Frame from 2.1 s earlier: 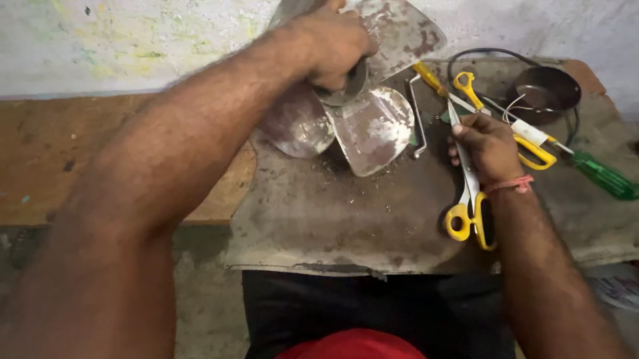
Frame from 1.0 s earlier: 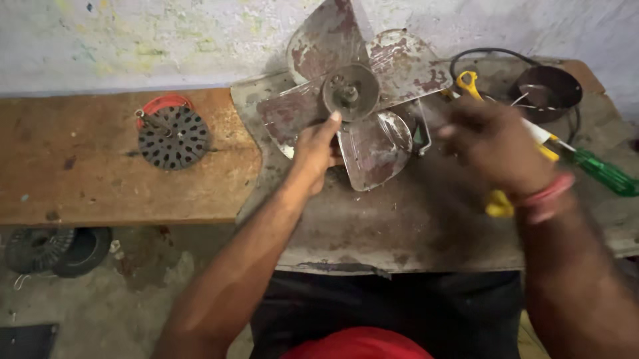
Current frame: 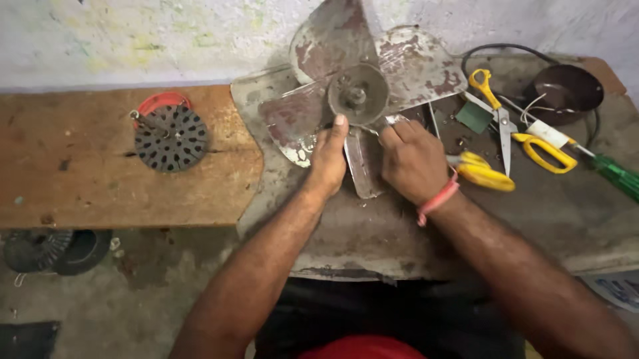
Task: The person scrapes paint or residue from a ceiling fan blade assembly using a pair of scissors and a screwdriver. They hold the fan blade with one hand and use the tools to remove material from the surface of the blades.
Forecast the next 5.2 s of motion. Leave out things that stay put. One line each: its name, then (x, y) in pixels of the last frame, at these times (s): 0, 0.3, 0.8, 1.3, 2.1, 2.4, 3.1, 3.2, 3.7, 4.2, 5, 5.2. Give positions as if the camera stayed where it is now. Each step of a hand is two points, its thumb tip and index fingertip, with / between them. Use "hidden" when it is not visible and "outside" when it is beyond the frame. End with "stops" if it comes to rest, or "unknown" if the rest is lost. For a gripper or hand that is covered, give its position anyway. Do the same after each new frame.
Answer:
yellow-handled scissors: (442, 158) (439, 165) (440, 164) (436, 158) (435, 164) (444, 168) (450, 171) (441, 159) (427, 156) (437, 155) (444, 154) (446, 156)
left hand: (341, 121)/(361, 141) (339, 121)/(364, 132) (341, 121)/(366, 131) (342, 122)/(365, 132) (337, 120)/(358, 135) (339, 120)/(346, 141) (342, 127)/(356, 135) (343, 126)/(360, 139) (339, 125)/(352, 140) (339, 122)/(354, 132) (342, 124)/(350, 131) (340, 126)/(354, 137)
right hand: (394, 158)/(393, 151) (391, 173)/(387, 166) (390, 167)/(382, 154) (389, 162)/(379, 151) (389, 177)/(380, 166) (387, 179)/(384, 172) (382, 189)/(390, 184) (385, 184)/(388, 178) (388, 185)/(398, 178) (396, 195)/(397, 186) (390, 187)/(390, 179) (392, 196)/(395, 187)

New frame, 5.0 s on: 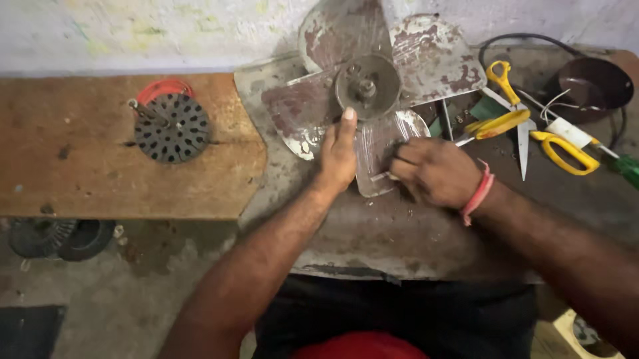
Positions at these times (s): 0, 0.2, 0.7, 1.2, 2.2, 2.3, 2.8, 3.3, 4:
rusty four-blade metal fan: (367, 87) (367, 84) (364, 85) (366, 85) (366, 86) (366, 83) (367, 85) (367, 86) (382, 88)
yellow-handled scissors: (455, 146) (457, 148) (451, 143) (444, 132) (445, 157) (440, 141) (444, 136) (451, 152) (413, 153)
left hand: (347, 111)/(356, 118) (346, 113)/(359, 125) (345, 114)/(358, 124) (345, 115)/(369, 124) (343, 110)/(361, 125) (342, 111)/(362, 124) (344, 112)/(363, 117) (342, 111)/(358, 115) (403, 178)/(402, 119)
right hand: (396, 178)/(396, 170) (397, 189)/(401, 180) (401, 178)/(392, 169) (387, 155)/(388, 150) (380, 173)/(375, 161) (377, 164)/(379, 155) (385, 157)/(387, 150) (390, 170)/(389, 164) (434, 115)/(444, 111)

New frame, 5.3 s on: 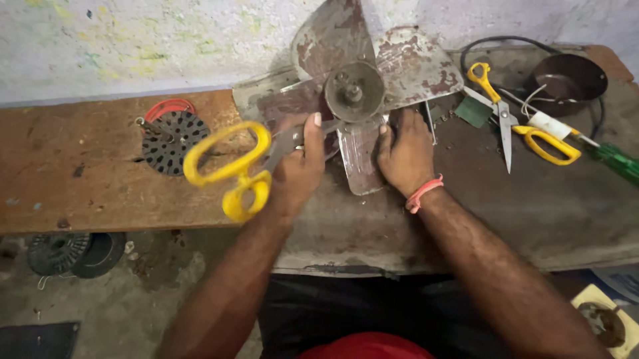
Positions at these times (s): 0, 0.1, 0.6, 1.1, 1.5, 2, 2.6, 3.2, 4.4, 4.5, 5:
yellow-handled scissors: (285, 148) (276, 141) (269, 150) (291, 167) (311, 174) (306, 209) (326, 231) (316, 228) (267, 163) (273, 187) (279, 198)
left hand: (315, 123)/(315, 124) (310, 120)/(310, 122) (311, 130)/(310, 134) (319, 140)/(315, 135) (336, 150)/(329, 141) (341, 174)/(336, 162) (352, 192)/(356, 182) (344, 198)/(337, 198) (316, 155)/(312, 153) (316, 175)/(315, 173) (324, 195)/(321, 189)

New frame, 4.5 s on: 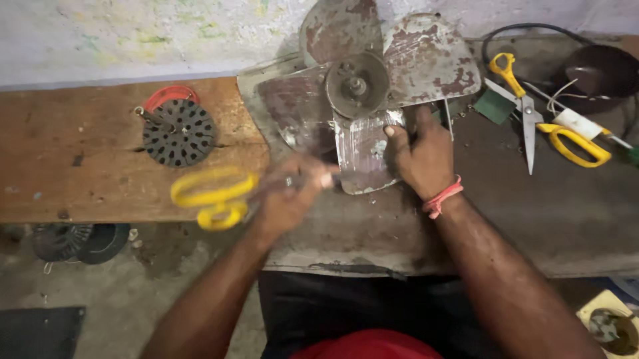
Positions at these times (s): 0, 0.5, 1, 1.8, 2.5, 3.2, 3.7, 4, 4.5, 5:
yellow-handled scissors: (274, 185) (280, 197) (272, 146) (277, 137) (295, 183) (286, 177) (290, 176) (291, 177) (288, 152) (297, 168)
left hand: (320, 173)/(319, 171) (329, 194)/(325, 188) (321, 139)/(318, 134) (324, 138)/(317, 137) (340, 187)/(336, 184) (338, 179)/(332, 178) (338, 183)/(330, 182) (340, 178)/(334, 177) (338, 149)/(332, 148) (343, 159)/(342, 160)
right hand: (390, 124)/(408, 109) (389, 125)/(409, 110) (387, 127)/(406, 108) (384, 130)/(403, 113) (387, 126)/(404, 112) (385, 128)/(402, 110) (387, 130)/(405, 122) (389, 127)/(407, 110) (389, 129)/(409, 119) (394, 126)/(406, 123)

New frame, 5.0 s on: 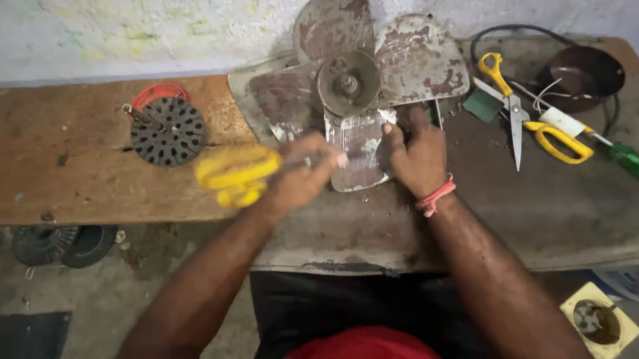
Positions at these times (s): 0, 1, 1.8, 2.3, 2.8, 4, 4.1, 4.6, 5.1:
yellow-handled scissors: (295, 165) (297, 171) (269, 147) (276, 157) (278, 159) (333, 183) (325, 190) (348, 199) (371, 190)
left hand: (340, 156)/(339, 158) (341, 177)/(337, 175) (316, 142)/(312, 141) (325, 165)/(322, 161) (321, 168)/(320, 164) (353, 150)/(346, 151) (344, 151)/(338, 152) (356, 164)/(356, 152) (366, 157)/(363, 152)

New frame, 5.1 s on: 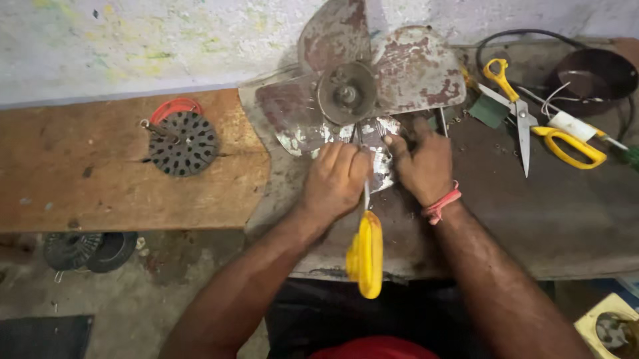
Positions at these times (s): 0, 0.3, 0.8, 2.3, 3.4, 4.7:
yellow-handled scissors: (366, 197) (348, 210) (350, 203) (381, 225) (501, 206) (455, 161)
left hand: (361, 165)/(357, 160) (353, 185)/(353, 167) (354, 177)/(350, 169) (378, 190)/(380, 187) (328, 118)/(337, 128) (337, 112)/(352, 114)
right hand: (383, 137)/(399, 131) (381, 137)/(399, 133) (380, 136)/(397, 134) (380, 135)/(398, 133) (429, 169)/(426, 151) (390, 138)/(389, 129)

